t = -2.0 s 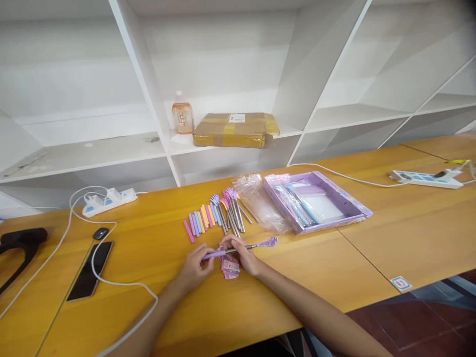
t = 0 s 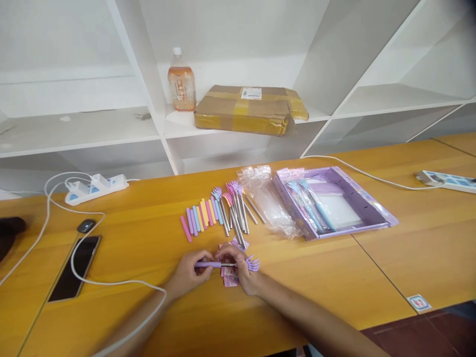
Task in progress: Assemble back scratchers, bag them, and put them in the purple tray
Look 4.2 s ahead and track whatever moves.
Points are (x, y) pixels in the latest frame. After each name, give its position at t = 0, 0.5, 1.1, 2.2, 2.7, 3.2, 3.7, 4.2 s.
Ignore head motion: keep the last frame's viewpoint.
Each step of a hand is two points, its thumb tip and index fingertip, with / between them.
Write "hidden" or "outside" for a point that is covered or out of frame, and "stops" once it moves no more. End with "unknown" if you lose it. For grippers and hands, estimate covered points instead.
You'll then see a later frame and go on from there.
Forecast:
purple telescopic back scratcher: (226, 265) (225, 265) (218, 250) (197, 273) (225, 261) (232, 269) (226, 282) (220, 295)
left hand: (210, 268)/(214, 266) (212, 267)/(214, 265) (207, 254)/(209, 252) (182, 271)/(185, 272) (147, 272)/(151, 276) (151, 287)/(152, 281) (178, 300)/(182, 290) (214, 295)/(214, 292)
right hand: (239, 254)/(218, 260) (239, 255)/(217, 261) (233, 251)/(235, 234) (252, 268)/(246, 266) (322, 245)/(315, 240) (324, 256)/(320, 251) (292, 273)/(280, 267) (241, 291)/(239, 294)

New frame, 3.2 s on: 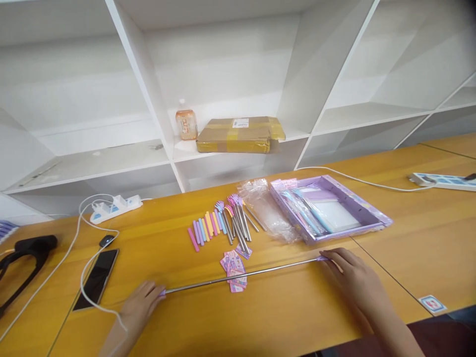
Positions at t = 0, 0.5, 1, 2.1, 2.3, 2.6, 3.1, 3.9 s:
purple telescopic back scratcher: (238, 276) (232, 287) (228, 301) (225, 298) (229, 290) (244, 288) (245, 283) (231, 288)
left hand: (164, 294)/(164, 291) (188, 304)/(192, 298) (222, 302)/(223, 301) (204, 304)/(207, 301) (176, 305)/(183, 300) (164, 307)/(171, 303) (171, 300)/(176, 292) (181, 303)/(183, 296)
right hand: (325, 259)/(322, 255) (294, 275)/(283, 270) (247, 295)/(246, 299) (264, 288)/(261, 291) (299, 276)/(294, 274) (341, 272)/(340, 269) (336, 267)/(334, 265) (297, 271)/(295, 272)

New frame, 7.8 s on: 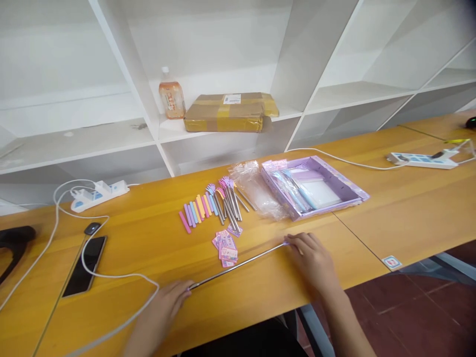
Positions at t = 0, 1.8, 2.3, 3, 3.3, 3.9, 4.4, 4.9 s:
purple telescopic back scratcher: (232, 269) (199, 228) (196, 231) (228, 216) (214, 241) (213, 241) (203, 236) (191, 233)
clear plastic bag: hidden (255, 194) (185, 231) (183, 238) (169, 235) (174, 235) (169, 235) (167, 230)
left hand: (182, 293)/(190, 285) (197, 237)/(200, 237) (200, 242)/(203, 245) (181, 235)/(189, 237) (167, 231)/(171, 232) (177, 232)/(178, 235) (173, 231)/(171, 230) (169, 229)/(168, 230)
right hand: (296, 241)/(291, 240) (257, 194)/(256, 192) (217, 232)/(210, 238) (228, 219)/(225, 224) (213, 244)/(209, 246) (214, 244)/(211, 245) (218, 241)/(213, 236) (219, 238)/(219, 235)

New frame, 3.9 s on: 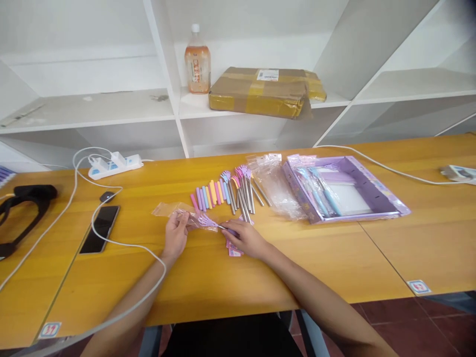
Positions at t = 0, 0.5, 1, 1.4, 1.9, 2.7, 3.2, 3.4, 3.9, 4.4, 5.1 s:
purple telescopic back scratcher: (222, 227) (213, 221) (201, 216) (197, 220) (194, 223) (188, 217) (198, 221) (199, 224) (201, 225) stops
clear plastic bag: (184, 215) (179, 215) (177, 209) (168, 208) (185, 218) (185, 215) (193, 217) (192, 218) (194, 219) stops
left hand: (188, 213)/(187, 215) (183, 211)/(180, 210) (180, 209)/(178, 209) (194, 218)/(195, 218) (211, 232)/(209, 228) (206, 226)/(207, 226) (218, 239)/(217, 239) (222, 246)/(219, 243) (220, 244)/(220, 240) (224, 247)/(223, 245) (222, 246)/(222, 246)
right hand: (223, 231)/(219, 231) (227, 228)/(222, 222) (230, 226)/(230, 223) (223, 235)/(228, 227) (221, 243)/(224, 228) (225, 237)/(222, 236) (222, 239)/(221, 238) (222, 240)/(220, 238) (220, 241)/(219, 231) (218, 243)/(226, 242) (221, 238)/(225, 241)

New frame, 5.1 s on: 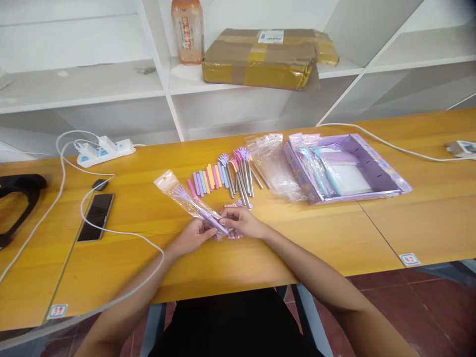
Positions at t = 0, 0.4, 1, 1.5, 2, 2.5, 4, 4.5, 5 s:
purple telescopic back scratcher: (200, 209) (202, 207) (205, 248) (215, 253) (218, 261) (222, 262) stops
clear plastic bag: (193, 203) (196, 202) (206, 250) (218, 257) (221, 262) stops
pink label card: hidden hidden (231, 213) (231, 213) (220, 220) (219, 209) (219, 212) stops
left hand: (220, 230)/(220, 229) (218, 229)/(216, 225) (197, 206)/(197, 208) (207, 211)/(204, 209) (208, 210)/(207, 216) (220, 220)/(223, 213) (220, 222)/(216, 201) (220, 222)/(220, 210) (219, 223)/(211, 202)
right hand: (219, 222)/(223, 224) (218, 223)/(224, 225) (223, 246)/(227, 252) (237, 229)/(235, 222) (226, 223)/(227, 222) (225, 207)/(224, 206) (232, 204)/(221, 207) (234, 208)/(218, 206) (231, 206)/(220, 199)

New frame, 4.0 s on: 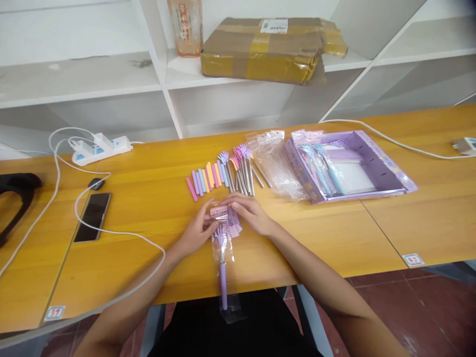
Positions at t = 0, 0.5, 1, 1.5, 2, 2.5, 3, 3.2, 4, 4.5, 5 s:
purple telescopic back scratcher: (222, 264) (222, 264) (222, 263) (223, 266) (222, 267) (223, 236) (273, 166) (344, 144) (326, 164) (334, 169) (334, 169)
clear plastic bag: (225, 262) (224, 263) (224, 262) (223, 263) (223, 264) (222, 236) (272, 162) (343, 139) (324, 161) (333, 167) (333, 167)
pink label card: (219, 212) (217, 214) (216, 214) (218, 215) (218, 215) (192, 198) (252, 113) (347, 94) (313, 133) stops
left hand: (219, 222)/(215, 201) (219, 223)/(220, 210) (218, 223)/(211, 202) (216, 218)/(216, 218) (215, 219)/(216, 215) (201, 207)/(196, 195) (190, 200)/(195, 195) (195, 202)/(199, 198) (197, 204)/(201, 201) (190, 204)/(194, 201) (190, 204)/(194, 191)
right hand: (233, 204)/(221, 207) (234, 208)/(218, 206) (231, 206)/(219, 199) (217, 219)/(214, 210) (218, 218)/(214, 205) (220, 233)/(214, 217) (272, 173)/(266, 165) (340, 152)/(335, 144) (327, 165)/(327, 158) (255, 179)/(251, 172) (250, 185)/(246, 178)

